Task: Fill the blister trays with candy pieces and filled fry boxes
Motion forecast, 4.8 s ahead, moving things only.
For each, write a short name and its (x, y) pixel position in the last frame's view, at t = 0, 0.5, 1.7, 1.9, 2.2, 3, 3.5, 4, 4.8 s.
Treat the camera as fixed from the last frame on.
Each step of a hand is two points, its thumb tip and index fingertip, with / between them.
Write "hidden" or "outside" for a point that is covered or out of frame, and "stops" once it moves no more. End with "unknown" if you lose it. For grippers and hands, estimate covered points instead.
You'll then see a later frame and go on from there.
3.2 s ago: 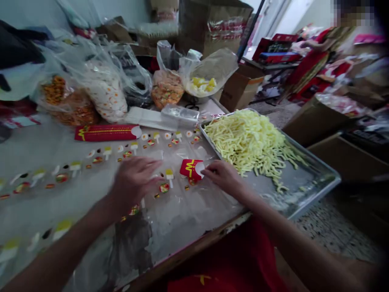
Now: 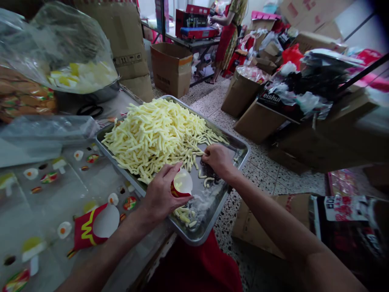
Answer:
red paper fry box: (182, 184) (185, 185) (172, 209) (167, 210) (175, 207) (175, 193) (151, 206) (37, 285) hidden
left hand: (194, 195)/(185, 163) (192, 195)/(184, 165) (184, 213)/(170, 182) (179, 214)/(164, 183) (185, 213)/(175, 180) (182, 200)/(172, 175) (162, 208)/(140, 184) (81, 266)/(57, 246) unknown
right hand: (205, 155)/(205, 156) (213, 164)/(211, 163) (201, 166)/(190, 168) (198, 164)/(189, 169) (202, 167)/(199, 169) (180, 195)/(180, 200) (151, 204)/(151, 208) outside unknown

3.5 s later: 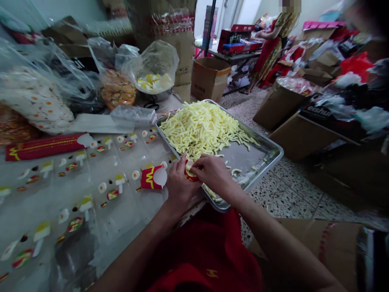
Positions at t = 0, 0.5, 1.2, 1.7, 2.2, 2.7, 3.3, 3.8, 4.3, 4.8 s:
red paper fry box: (191, 172) (133, 189) outside outside hidden hidden hidden hidden hidden hidden
red paper fry box: (153, 178) (153, 178) (153, 178) (153, 178) (140, 179) (166, 180) (178, 176) (186, 169) (215, 167) (228, 168)
left hand: (199, 175)/(187, 154) (151, 190)/(142, 173) outside unknown
right hand: (194, 168)/(192, 172) (141, 195)/(135, 204) unknown

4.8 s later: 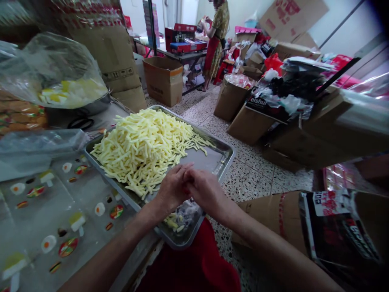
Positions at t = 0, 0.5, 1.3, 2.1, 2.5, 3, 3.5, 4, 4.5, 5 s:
red paper fry box: (187, 187) (181, 182) (171, 186) (171, 181) (190, 183) (178, 186) (163, 189) (167, 181) (180, 178) (177, 174)
left hand: (192, 190)/(194, 166) (184, 190)/(183, 159) (175, 194)/(173, 163) (181, 198)/(175, 160) (191, 188)/(188, 166) (182, 188)/(179, 164) (175, 196)/(164, 167) (174, 188)/(164, 160) (187, 189)/(178, 161) (178, 175)/(172, 154)
right hand: (190, 182)/(186, 182) (195, 147)/(201, 148) (207, 143)/(206, 143) (200, 163)/(198, 165) (192, 176)/(190, 176) (183, 178)/(180, 175) (204, 147)/(200, 145) (200, 171)/(207, 170) (189, 155)/(192, 157) (183, 174)/(181, 177)

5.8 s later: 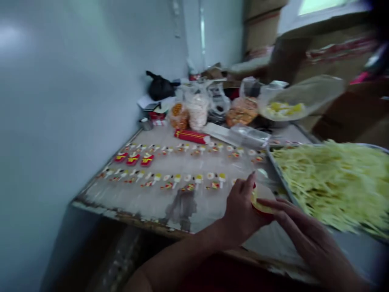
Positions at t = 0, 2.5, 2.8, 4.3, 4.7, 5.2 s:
red paper fry box: (261, 204) (160, 163) (160, 163) hidden hidden hidden
stack of nested red fry boxes: (192, 137) (185, 137) (187, 126) (228, 155) (232, 161) (232, 161)
red paper fry box: hidden hidden hidden (274, 174) (294, 187) (311, 195)
left hand: (283, 223)/(253, 172) (190, 139)/(196, 128) (197, 134)/(203, 119) (266, 178)/(280, 169) (278, 196)/(306, 181) (308, 207)/(326, 178)

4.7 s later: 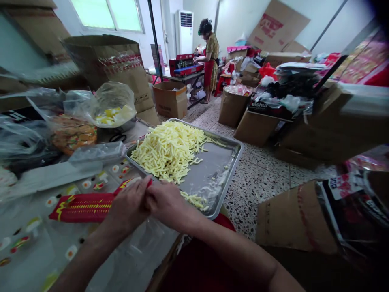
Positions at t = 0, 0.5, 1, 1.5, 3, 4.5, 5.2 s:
red paper fry box: (148, 186) (156, 184) (161, 180) (175, 179) (187, 174) (183, 157) (173, 168)
left hand: (147, 201)/(150, 175) (162, 192)/(153, 166) (169, 186)/(159, 163) (181, 187)/(174, 163) (190, 184)/(183, 165) (191, 165)/(182, 147) (179, 177)/(170, 158)
right hand: (149, 198)/(150, 202) (195, 170)/(185, 176) (204, 152)/(198, 150) (207, 166)/(200, 165) (210, 170)/(205, 171) (191, 159)/(188, 158) (195, 182)/(195, 183)

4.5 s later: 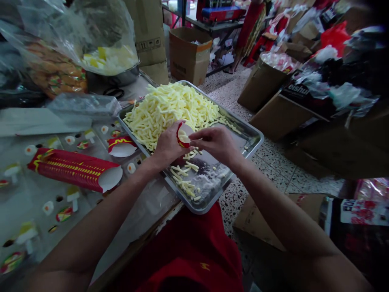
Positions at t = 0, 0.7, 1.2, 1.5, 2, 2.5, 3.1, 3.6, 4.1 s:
red paper fry box: (184, 135) (168, 145) (184, 149) (176, 140) (159, 143) (126, 141) (125, 152) (157, 162) (89, 189)
left hand: (191, 147)/(185, 122) (173, 158)/(167, 132) (187, 157)/(184, 145) (186, 150)/(183, 138) (170, 154)/(158, 131) (146, 152)/(129, 130) (140, 163)/(127, 139) (164, 167)/(153, 151) (119, 201)/(92, 179)
right hand: (192, 141)/(189, 138) (192, 167)/(191, 167) (186, 152)/(181, 158) (180, 146)/(175, 145) (188, 180)/(186, 182) (180, 176)/(181, 178) (173, 152)/(171, 155) (156, 157)/(157, 160) (89, 206)/(94, 217)

